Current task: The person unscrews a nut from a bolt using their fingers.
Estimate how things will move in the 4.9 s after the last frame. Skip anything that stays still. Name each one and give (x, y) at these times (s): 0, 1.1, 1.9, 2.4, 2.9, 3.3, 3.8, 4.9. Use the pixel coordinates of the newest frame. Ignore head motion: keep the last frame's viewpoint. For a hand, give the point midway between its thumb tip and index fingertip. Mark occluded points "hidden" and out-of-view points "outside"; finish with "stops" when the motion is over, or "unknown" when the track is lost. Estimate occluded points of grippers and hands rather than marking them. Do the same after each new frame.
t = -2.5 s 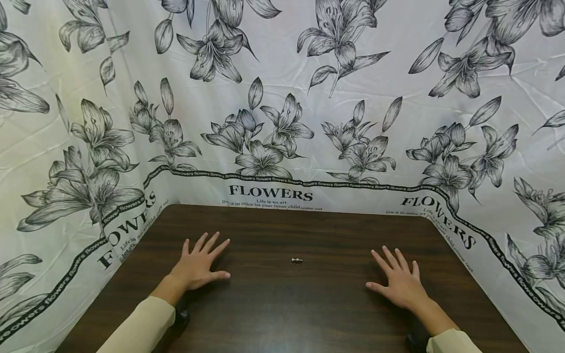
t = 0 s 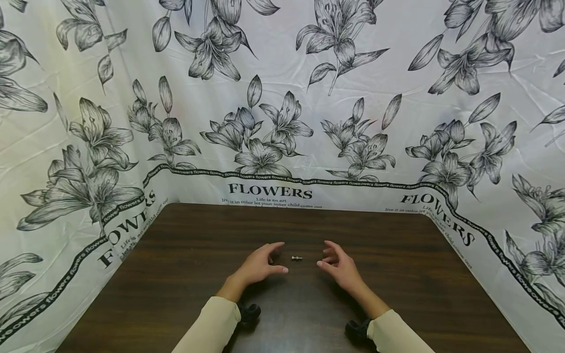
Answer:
right hand: (316, 253) (291, 257) (291, 262) stops

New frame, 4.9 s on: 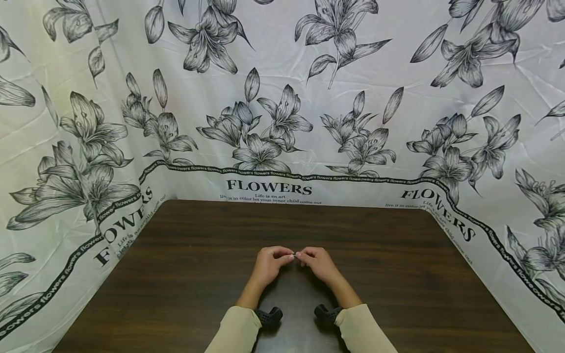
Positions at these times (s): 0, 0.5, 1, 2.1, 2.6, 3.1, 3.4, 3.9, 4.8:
small metal bolt: (294, 255) (294, 255) (296, 250) (299, 244) stops
small metal nut: (297, 255) (295, 255) (298, 250) (301, 244) stops
left hand: (288, 257) (287, 255) (289, 251) (293, 245) stops
right hand: (292, 260) (290, 257) (293, 252) (297, 248) stops

